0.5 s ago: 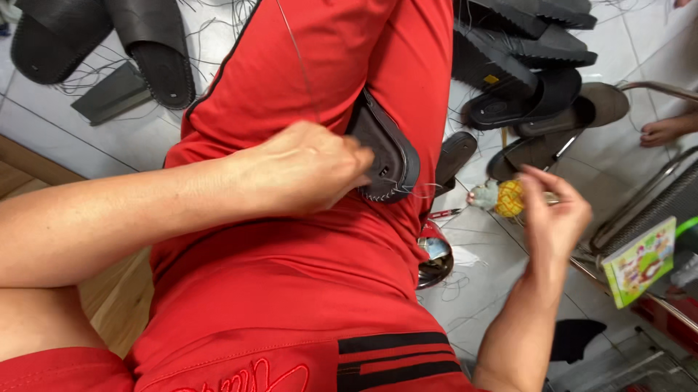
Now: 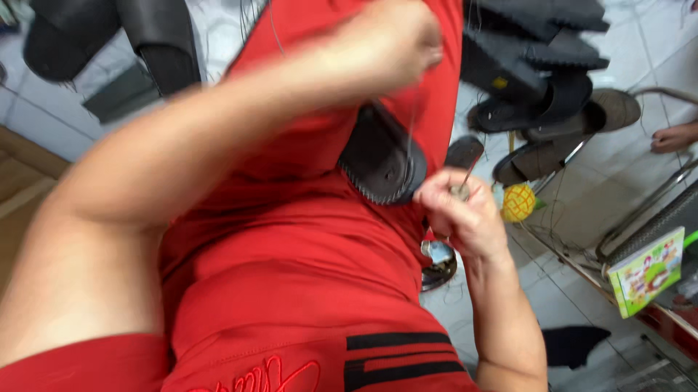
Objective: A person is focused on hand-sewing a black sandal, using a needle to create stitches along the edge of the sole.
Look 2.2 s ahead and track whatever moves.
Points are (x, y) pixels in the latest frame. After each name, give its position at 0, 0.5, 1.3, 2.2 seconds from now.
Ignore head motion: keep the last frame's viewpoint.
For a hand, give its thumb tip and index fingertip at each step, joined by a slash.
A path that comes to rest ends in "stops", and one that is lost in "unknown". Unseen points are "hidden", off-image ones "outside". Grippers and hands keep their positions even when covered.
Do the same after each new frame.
sewing awl with metal needle: (460, 191) (437, 203) (448, 203) (467, 205)
long gray sewing thread: (411, 125) (383, 116) (318, 95) (340, 58)
right hand: (429, 196)/(429, 199) (442, 223)/(425, 193) (432, 212)/(433, 197) (422, 219)/(423, 191)

